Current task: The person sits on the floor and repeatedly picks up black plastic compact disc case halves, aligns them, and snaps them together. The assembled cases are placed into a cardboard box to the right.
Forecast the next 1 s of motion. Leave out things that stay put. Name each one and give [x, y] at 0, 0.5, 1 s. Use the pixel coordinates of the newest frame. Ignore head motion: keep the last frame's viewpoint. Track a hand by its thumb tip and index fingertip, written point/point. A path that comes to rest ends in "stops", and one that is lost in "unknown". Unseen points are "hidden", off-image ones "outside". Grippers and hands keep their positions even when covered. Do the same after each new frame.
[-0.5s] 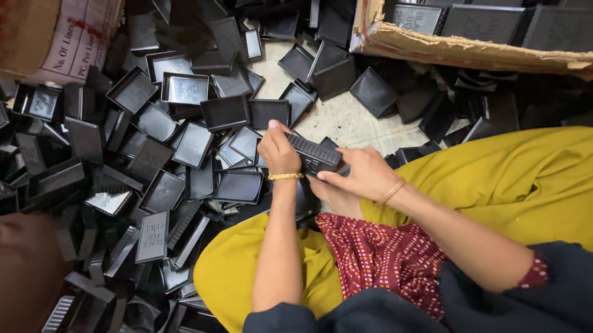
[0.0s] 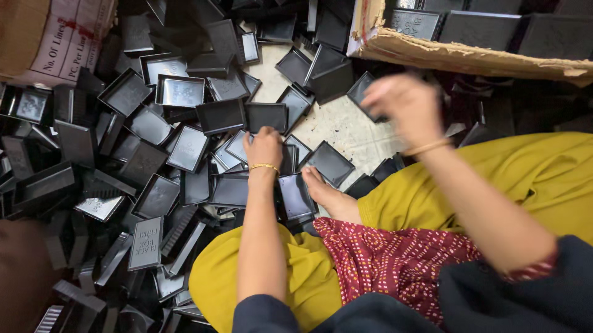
glossy black case half: [283, 159] [263, 131] [300, 148]
black plastic case half: [330, 163] [320, 181] [328, 133]
left hand: [275, 140]/[280, 132] [243, 132]/[240, 107] [267, 123]/[291, 115]
right hand: [388, 97]/[379, 101] [327, 194]/[331, 184] [330, 153]/[336, 125]

